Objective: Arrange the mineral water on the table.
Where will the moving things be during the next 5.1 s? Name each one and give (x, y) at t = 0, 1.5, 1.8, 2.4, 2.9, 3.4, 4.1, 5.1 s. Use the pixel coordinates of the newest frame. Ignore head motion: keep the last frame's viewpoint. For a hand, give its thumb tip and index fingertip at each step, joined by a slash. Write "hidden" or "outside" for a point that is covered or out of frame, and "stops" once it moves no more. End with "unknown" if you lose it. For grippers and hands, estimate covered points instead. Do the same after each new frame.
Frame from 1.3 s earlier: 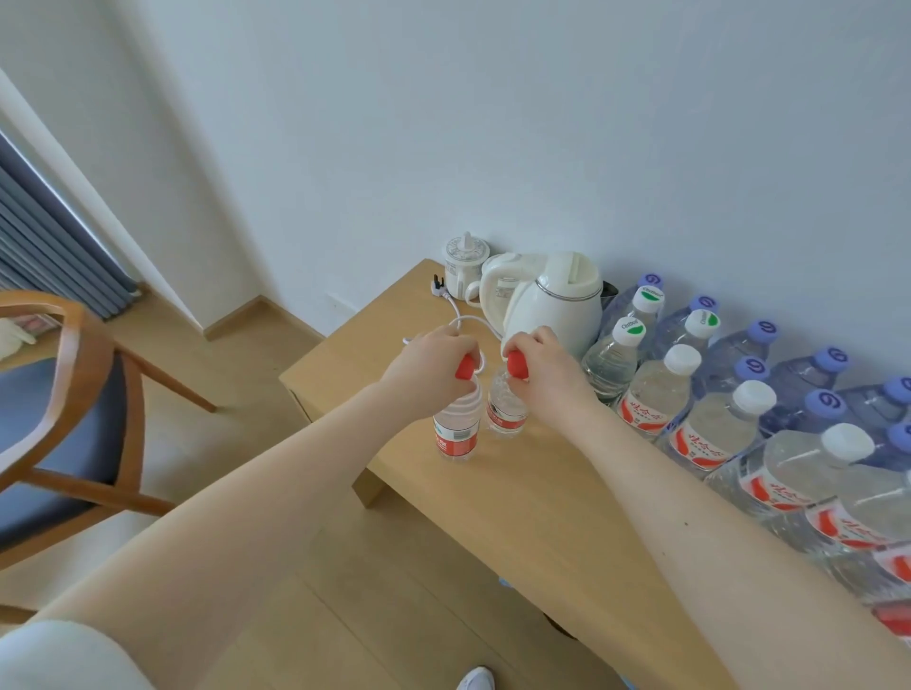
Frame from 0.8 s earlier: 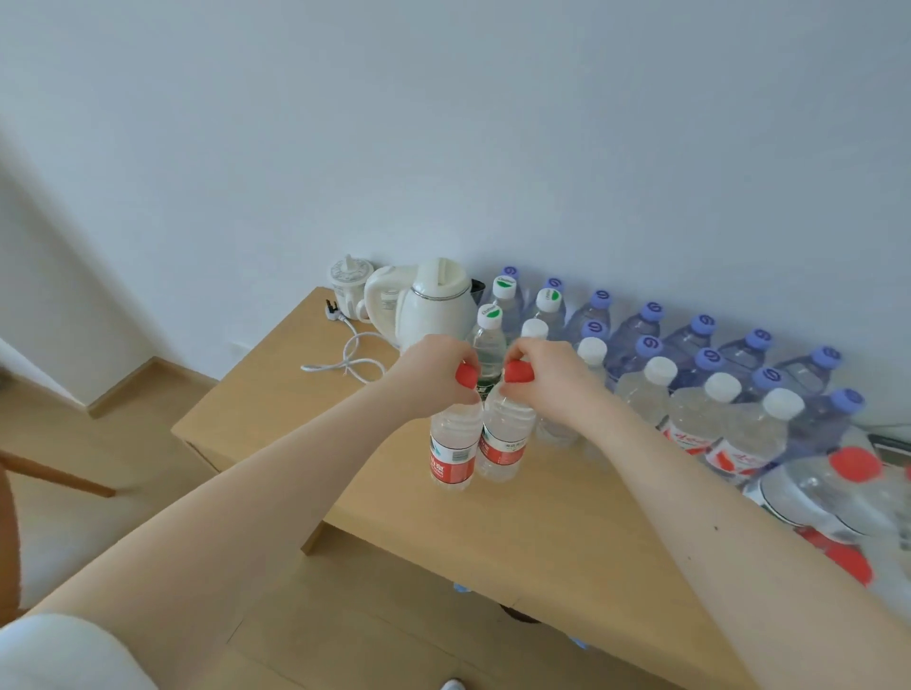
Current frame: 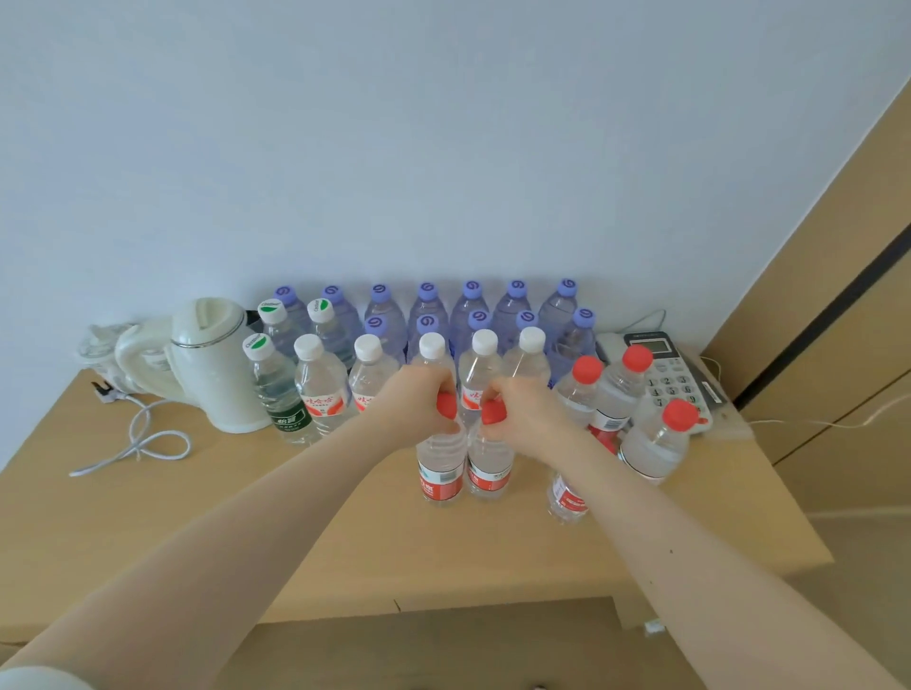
red-capped water bottle: (441, 457) (461, 462) stops
red-capped water bottle: (572, 398) (564, 417) (559, 416) (563, 416) (558, 417) (550, 423) (580, 425) (596, 423)
red-capped water bottle: (615, 398) (617, 389) (597, 379) (586, 378) (584, 378) (590, 356) stops
left hand: (448, 418)/(446, 401) (572, 387)/(573, 376) (570, 391)/(565, 374) (567, 392)/(566, 370) (558, 390)/(556, 377) (569, 388)/(545, 371) (590, 388)/(580, 379) (636, 393)/(603, 352)
right hand: (493, 418)/(484, 407) (621, 358)/(611, 344) (607, 354)/(588, 343) (589, 352)/(572, 325) (591, 344)/(576, 319) (594, 382)/(584, 376) (640, 397)/(636, 396) (656, 427)/(653, 405)

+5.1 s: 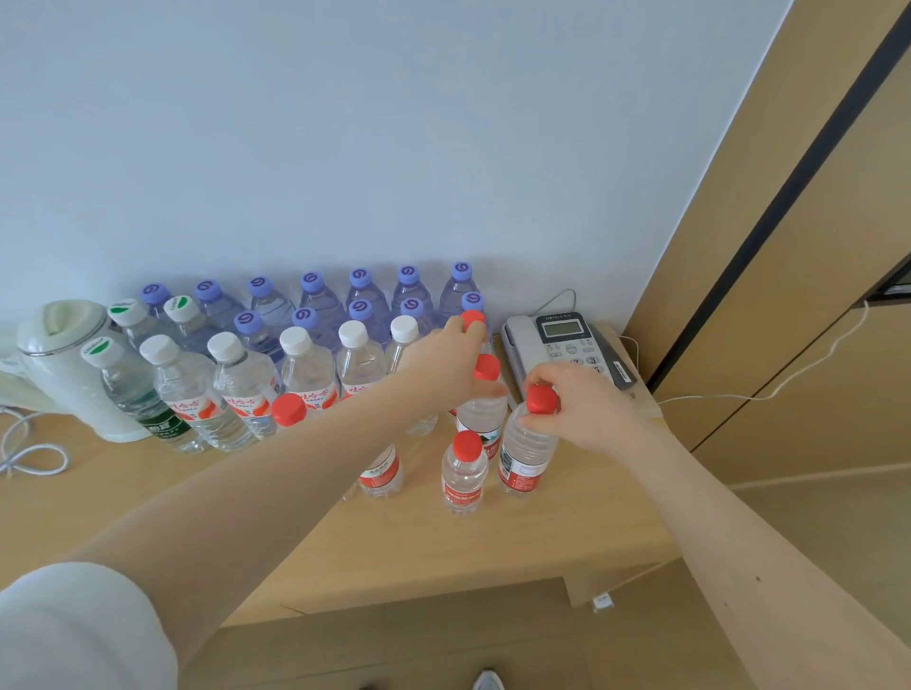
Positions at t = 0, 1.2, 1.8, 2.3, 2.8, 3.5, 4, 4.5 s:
red-capped water bottle: (379, 469) (376, 448) (378, 446) (373, 430) (377, 429) (377, 428) (376, 428) (310, 450)
red-capped water bottle: (527, 442) (451, 502) (417, 457) (421, 420) (420, 419) (421, 422) (423, 420) (409, 423)
left hand: (504, 381)/(475, 339) (344, 407)/(361, 397) (348, 409)/(369, 402) (358, 394)/(348, 387) (351, 409)/(364, 387) (353, 407)/(368, 381) (354, 400)/(367, 384) (341, 418)/(349, 377)
right hand: (520, 415)/(521, 392) (425, 463)/(418, 460) (397, 422)/(390, 410) (422, 382)/(396, 373) (418, 382)/(403, 358) (421, 378)/(416, 372) (417, 377)/(415, 372) (379, 361)/(370, 341)

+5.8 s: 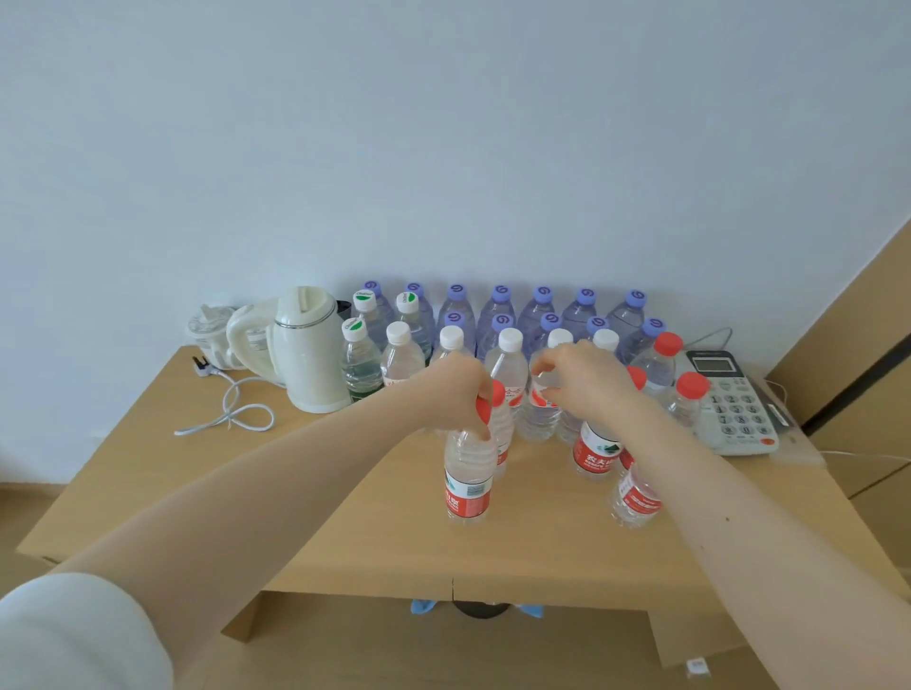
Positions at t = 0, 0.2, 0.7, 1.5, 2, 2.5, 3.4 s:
red-capped water bottle: (470, 464) (514, 458) (556, 433) (566, 428) (562, 418) stops
red-capped water bottle: (500, 427) (500, 427) (500, 427) (500, 427) (502, 444) (494, 437) (483, 416)
red-capped water bottle: (599, 441) (599, 441) (618, 426) (617, 415) stops
small red-capped water bottle: (638, 498) (638, 498) (638, 498) (638, 498) (639, 489) (565, 492) (498, 474)
left hand: (489, 431)/(478, 413) (536, 418)/(523, 402) (576, 394)/(562, 385) (598, 364)/(560, 364) (574, 395)/(535, 385) (493, 385)/(508, 381) (446, 386)/(467, 360)
right hand: (543, 380)/(530, 363) (595, 373)/(582, 356) (629, 381)/(619, 372) (640, 399)/(630, 393) (659, 460)/(651, 457) (579, 463)/(569, 454) (493, 443)/(482, 437)

